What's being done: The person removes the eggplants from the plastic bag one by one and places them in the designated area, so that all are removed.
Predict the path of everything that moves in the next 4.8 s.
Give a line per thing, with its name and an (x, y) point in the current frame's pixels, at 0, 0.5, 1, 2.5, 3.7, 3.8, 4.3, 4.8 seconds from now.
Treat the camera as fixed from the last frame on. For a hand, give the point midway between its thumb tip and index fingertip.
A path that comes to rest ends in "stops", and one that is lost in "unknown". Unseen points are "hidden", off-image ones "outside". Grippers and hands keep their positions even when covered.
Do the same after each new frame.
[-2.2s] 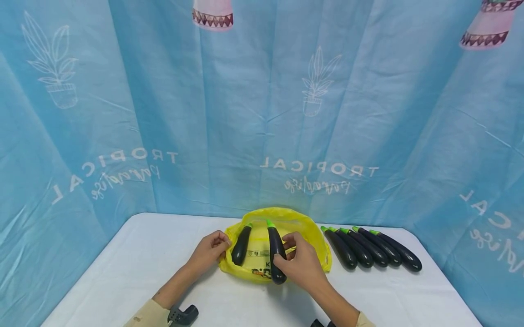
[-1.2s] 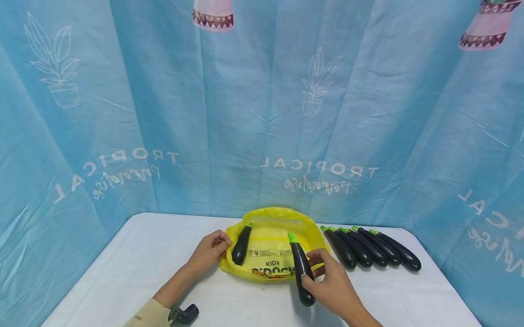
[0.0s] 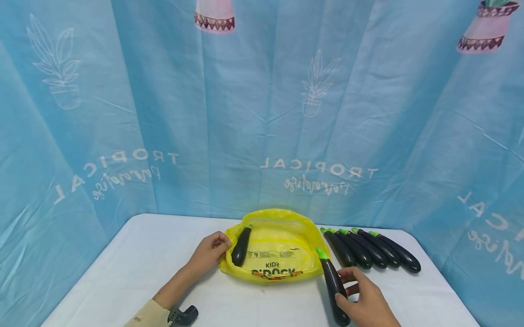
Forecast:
dark purple eggplant: (334, 289) (345, 293) (354, 295) (359, 297) stops
right hand: (328, 283) (340, 287) (350, 290) (346, 279) (284, 266) (281, 264) (264, 255) (252, 250)

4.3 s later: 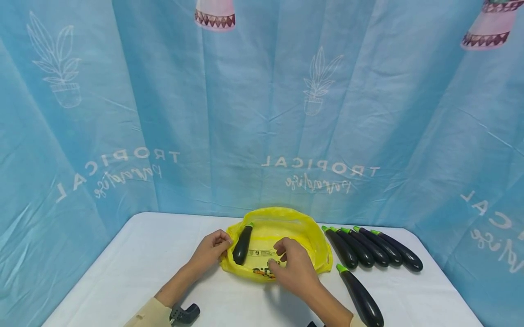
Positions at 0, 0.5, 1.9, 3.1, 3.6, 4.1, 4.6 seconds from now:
dark purple eggplant: (243, 244) (243, 244) (243, 244) (252, 245) (255, 243) (259, 244) (265, 248)
right hand: (266, 254) (254, 249) (235, 238) (244, 241) (247, 241) (251, 241) (257, 246)

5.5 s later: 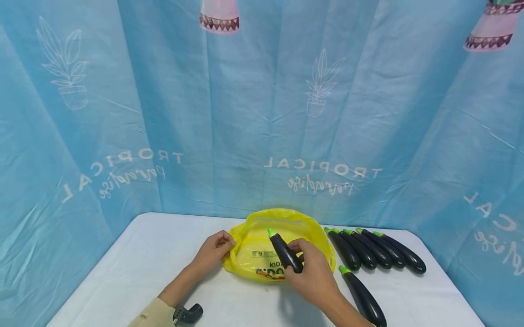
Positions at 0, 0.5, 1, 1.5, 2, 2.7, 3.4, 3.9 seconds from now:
dark purple eggplant: (286, 253) (302, 262) (321, 270) (341, 272) (361, 281) (381, 291) (385, 298) (383, 300)
right hand: (281, 256) (298, 265) (318, 269) (339, 270) (357, 276) (376, 283) (385, 298) (381, 298)

